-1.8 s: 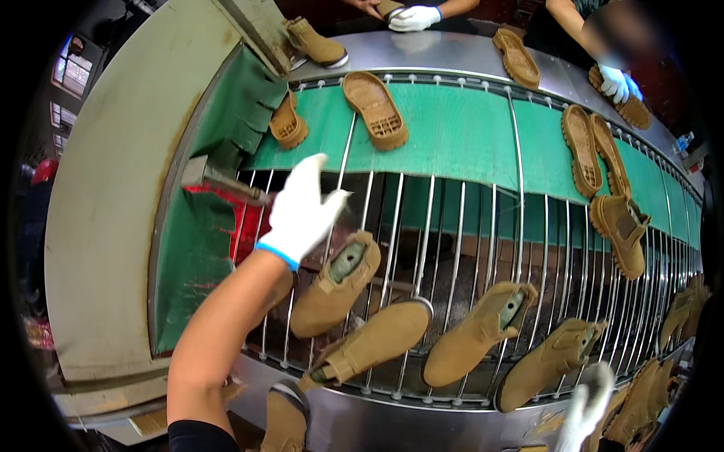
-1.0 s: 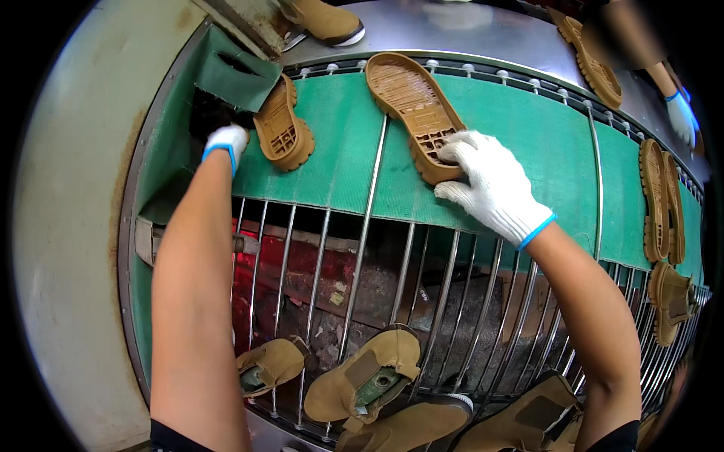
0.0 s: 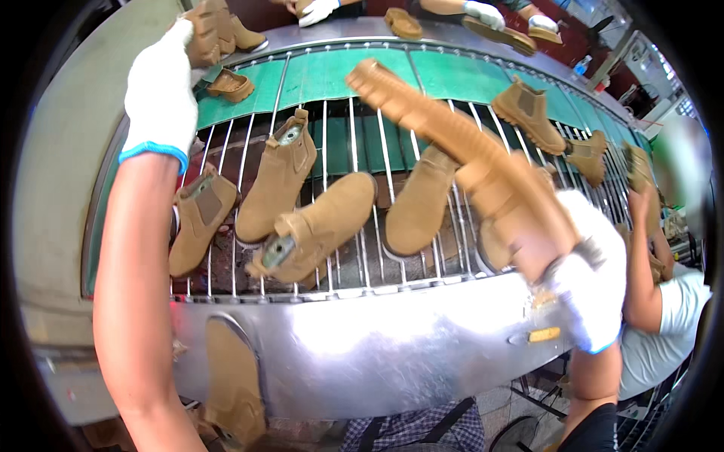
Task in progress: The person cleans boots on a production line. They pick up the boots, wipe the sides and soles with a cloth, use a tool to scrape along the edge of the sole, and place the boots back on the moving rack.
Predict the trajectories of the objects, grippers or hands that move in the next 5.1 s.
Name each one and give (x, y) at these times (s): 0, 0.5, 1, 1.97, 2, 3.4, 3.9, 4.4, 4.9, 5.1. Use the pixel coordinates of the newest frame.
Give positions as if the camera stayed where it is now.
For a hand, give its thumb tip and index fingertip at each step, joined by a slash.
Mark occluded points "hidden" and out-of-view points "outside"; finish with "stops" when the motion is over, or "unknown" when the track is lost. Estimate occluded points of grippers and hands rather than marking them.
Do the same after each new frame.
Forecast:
tan rubber lug sole: (469, 158) (404, 366) (405, 363) (405, 363) (405, 363) (438, 407) (432, 404) (433, 415) (435, 421) (435, 421)
tan rubber lug sole: (206, 34) (328, 368) (317, 367) stops
tan suede boot upper: hidden (606, 319) (606, 319) outside (467, 450) (455, 446) (452, 451) stops
left hand: (186, 28)/(192, 32) (322, 420)/(311, 417) (377, 451)/(378, 451) outside/(439, 421) (453, 450)/(443, 415) (465, 402)/(475, 399) (465, 394)/(477, 380) (477, 408)/(486, 391) (480, 416)/(489, 399) (482, 417)/(489, 397)
right hand: (535, 268)/(537, 220) (436, 419)/(442, 401) (600, 326)/(618, 318) outside/(459, 429) (481, 446)/(455, 425) (472, 443)/(453, 430) (475, 445)/(449, 431) (473, 449)/(446, 435) stops

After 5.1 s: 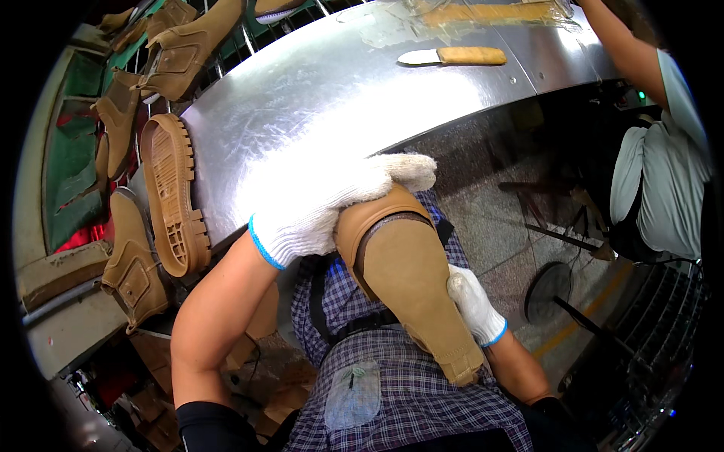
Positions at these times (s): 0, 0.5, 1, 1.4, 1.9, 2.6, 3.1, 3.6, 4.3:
tan rubber lug sole: (356, 229) (368, 235) (304, 172) (263, 199) (240, 208) (272, 211) (247, 217) (239, 221) (285, 235)
tan suede boot upper: (419, 294) (419, 296) (369, 260) (310, 277) (296, 290) (326, 303) (304, 299) (298, 300) (319, 316)
wooden-handled knife: (452, 56) (452, 56) (452, 56) (452, 56) (411, 110) (322, 240) (367, 214) (320, 197) hidden
left hand: (387, 178)/(423, 163) (400, 175)/(437, 176) (290, 108)/(345, 114) (234, 177)/(273, 167) (242, 266)/(243, 168) (293, 266)/(290, 179) (252, 263)/(253, 185) (250, 269)/(250, 187) (227, 350)/(253, 195)
right hand: (448, 275)/(417, 268) (446, 273)/(418, 272) (405, 233)/(372, 235) (425, 130)/(420, 105) (403, 165)/(400, 152) (327, 257)/(355, 224) (351, 242)/(369, 214) (298, 225)/(307, 193) (301, 236)/(300, 214)

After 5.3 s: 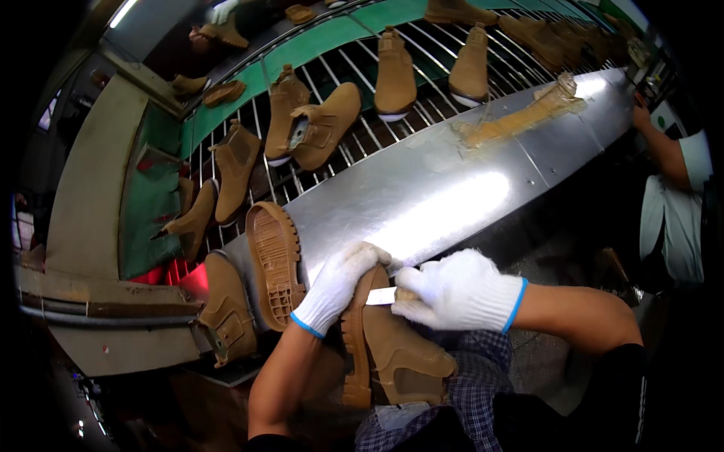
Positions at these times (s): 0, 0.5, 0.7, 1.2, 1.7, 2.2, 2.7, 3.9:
tan rubber lug sole: (355, 339) (352, 342) (355, 349) (345, 338) (286, 286) (362, 179) (312, 261) (408, 238)
tan suede boot upper: (402, 353) (398, 354) (385, 334) (389, 344) (309, 337) (298, 260) (293, 308) (379, 261)
wooden-handled knife: (398, 296) (395, 292) (387, 374) (471, 186) (471, 186) (471, 186) (471, 186) hidden
left hand: (372, 253)/(386, 261) (370, 261)/(379, 267) (375, 270)/(373, 271) (292, 351)/(272, 331) (286, 366)/(270, 328) (298, 299)/(242, 242) (318, 338)/(257, 285) (349, 314)/(308, 268)
right hand: (403, 302)/(423, 285) (397, 309)/(415, 289) (401, 359)/(422, 334) (360, 256)/(356, 230) (386, 186)/(375, 228) (402, 170)/(328, 160) (338, 312)/(290, 192) (393, 304)/(356, 207)

